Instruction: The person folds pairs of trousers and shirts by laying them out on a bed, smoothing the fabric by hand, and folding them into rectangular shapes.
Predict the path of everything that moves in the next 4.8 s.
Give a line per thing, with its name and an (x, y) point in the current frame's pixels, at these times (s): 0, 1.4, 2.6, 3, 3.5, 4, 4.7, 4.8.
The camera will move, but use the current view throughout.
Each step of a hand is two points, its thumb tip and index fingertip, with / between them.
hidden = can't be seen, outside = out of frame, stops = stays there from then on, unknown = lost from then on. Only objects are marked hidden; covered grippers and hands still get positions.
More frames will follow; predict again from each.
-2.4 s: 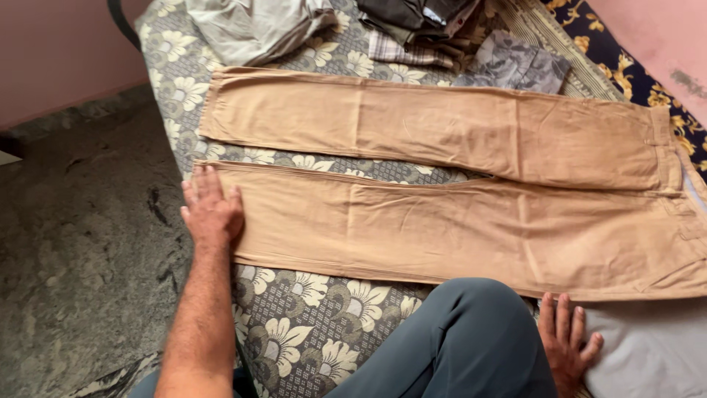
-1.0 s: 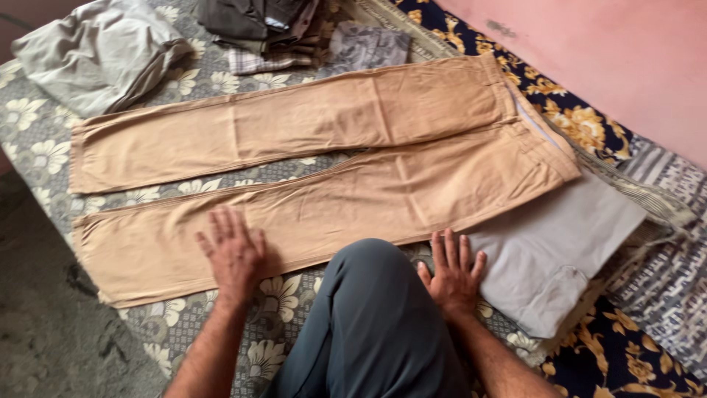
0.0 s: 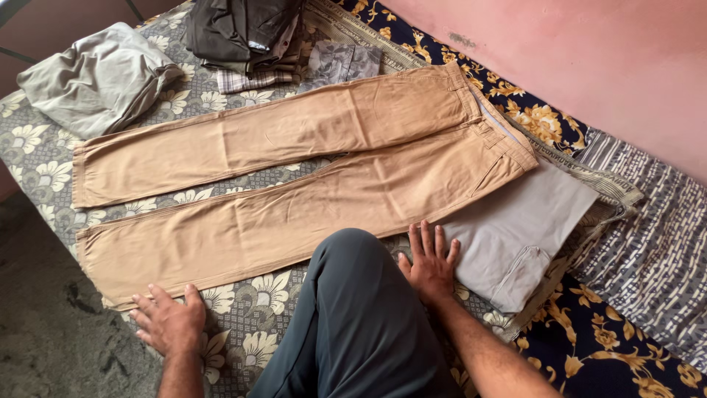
tan trousers: (309, 186) (312, 187) (319, 149) (313, 149) (315, 144) (307, 150) (313, 186) (307, 186)
left hand: (189, 286)/(147, 286) (139, 288)/(148, 293) (123, 129)/(110, 132) (110, 192)/(84, 177) (106, 185)/(108, 190) (97, 211)/(95, 208) (116, 296)/(107, 298) (119, 292)/(104, 301)
right hand: (401, 257)/(415, 225) (484, 177)/(492, 175) (479, 61)/(484, 60) (440, 113)/(447, 104) (406, 150)/(437, 145) (424, 131)/(434, 136) (406, 163)/(423, 161) (385, 158)/(425, 145)

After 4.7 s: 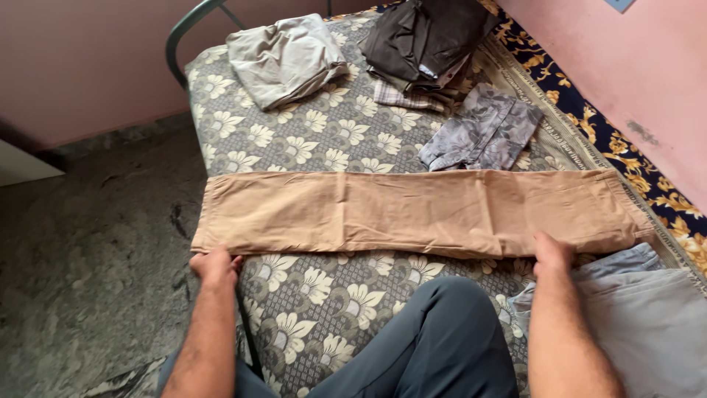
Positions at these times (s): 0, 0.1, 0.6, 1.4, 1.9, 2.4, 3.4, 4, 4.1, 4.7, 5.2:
left hand: (223, 246)/(215, 244) (228, 244)/(214, 246) (220, 226)/(202, 241) (219, 185)/(209, 190) (332, 206)/(321, 184) (258, 196)/(234, 179) (293, 189)/(275, 168) (319, 209)/(317, 185) (321, 210)/(319, 186) (258, 181)/(230, 166) (217, 217)/(225, 232)
right hand: (535, 228)/(552, 231) (517, 216)/(569, 220) (341, 231)/(360, 195) (315, 227)/(331, 199) (336, 213)/(340, 191) (336, 211)/(350, 189) unknown

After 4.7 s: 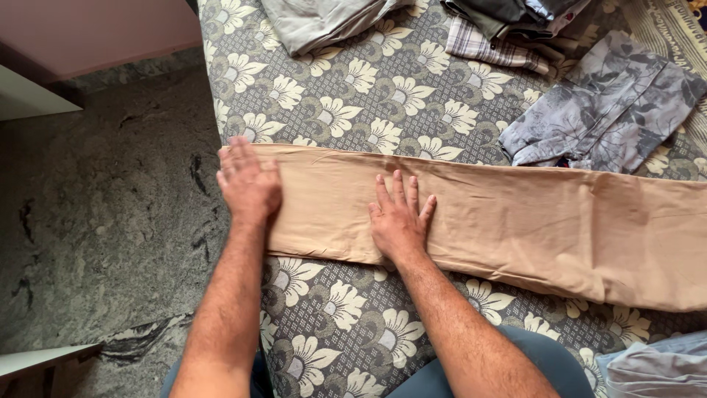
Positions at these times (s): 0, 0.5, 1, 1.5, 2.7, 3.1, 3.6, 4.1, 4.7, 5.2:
left hand: (273, 157)/(237, 137) (227, 196)/(237, 211) (217, 213)/(214, 217) (211, 210)/(209, 217) (209, 222)/(209, 231) (208, 222)/(211, 232) (208, 223)/(208, 233) (213, 224)/(211, 234) (274, 191)/(246, 174) (318, 201)/(288, 169)
right hand: (371, 205)/(382, 177) (370, 205)/(381, 176) (361, 213)/(374, 178) (324, 257)/(329, 248) (327, 258)/(331, 257) (327, 258)/(331, 258) (326, 258)/(332, 259) (326, 260)/(331, 261) (328, 241)/(333, 242) (349, 218)/(373, 181)

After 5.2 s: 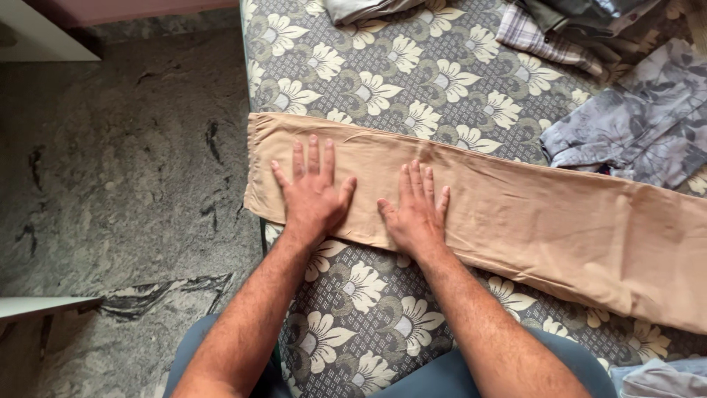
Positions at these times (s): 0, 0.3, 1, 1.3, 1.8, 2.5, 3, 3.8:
left hand: (352, 177)/(326, 140) (348, 145)/(316, 112) (397, 182)/(386, 142) (338, 137)/(308, 104) (265, 121)/(267, 136) (354, 157)/(360, 138) (419, 173)/(418, 141) (421, 209)/(416, 170)
right hand: (380, 199)/(409, 165) (394, 194)/(426, 165) (405, 194)/(421, 165) (404, 197)/(420, 166) (405, 197)/(420, 167) (408, 194)/(421, 165) (421, 181)/(429, 156) (429, 175)/(450, 148)

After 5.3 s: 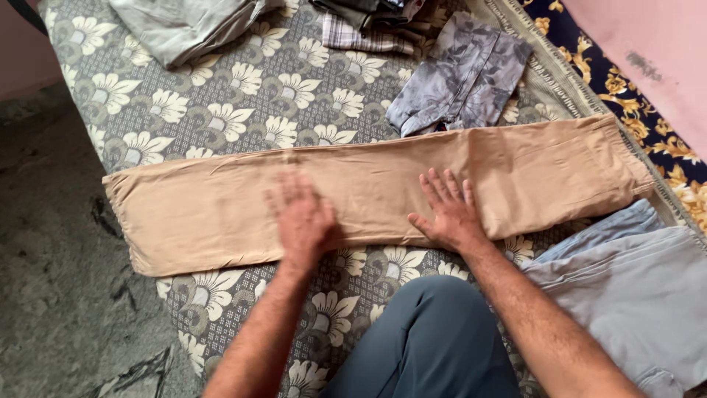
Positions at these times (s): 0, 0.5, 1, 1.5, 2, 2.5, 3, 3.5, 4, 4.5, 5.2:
left hand: (325, 199)/(304, 170) (352, 198)/(331, 164) (325, 183)/(304, 152) (264, 183)/(244, 155) (266, 252)/(243, 224) (264, 278)/(233, 251) (260, 277)/(227, 253) (266, 287)/(236, 263) (251, 264)/(218, 246) (286, 259)/(263, 259) (375, 196)/(349, 172)
right hand: (411, 216)/(425, 174) (434, 205)/(455, 167) (437, 169)/(467, 138) (454, 213)/(478, 184) (464, 259)/(478, 232) (476, 300)/(502, 262) (483, 302)/(516, 269) (471, 304)/(493, 276) (466, 290)/(492, 260) (475, 295)/(489, 264) (431, 193)/(435, 162)

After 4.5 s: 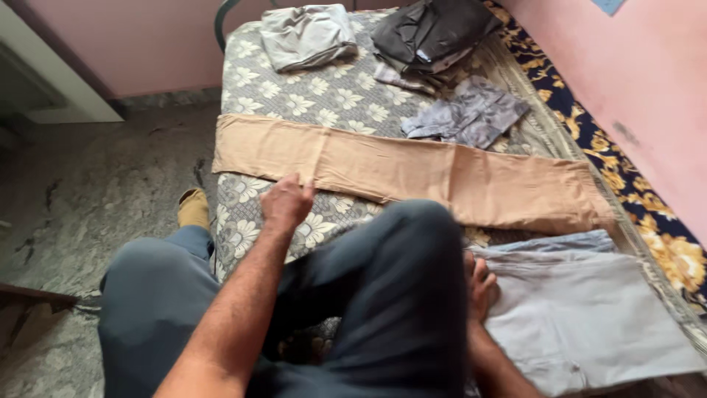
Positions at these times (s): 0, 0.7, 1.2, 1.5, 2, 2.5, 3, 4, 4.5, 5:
tan trousers: (403, 171) (403, 171) (403, 171) (403, 171) (403, 171) (403, 171) (403, 171) (403, 171) (387, 167) (387, 170)
left hand: (312, 179)/(297, 181) (387, 178)/(374, 159) (360, 160)/(347, 141) (361, 163)/(346, 142) (437, 192)/(433, 168) (416, 175)/(412, 151) (351, 171)/(346, 150) (390, 231)/(407, 213) (391, 204)/(392, 203) (373, 207)/(380, 201)
right hand: (447, 271)/(463, 247) (428, 180)/(440, 166) (474, 201)/(492, 178) (522, 195)/(548, 179) (452, 192)/(473, 167) (523, 176)/(549, 161) (464, 200)/(473, 176) (473, 239)/(471, 223) (479, 229)/(476, 216) (484, 229)/(479, 212)

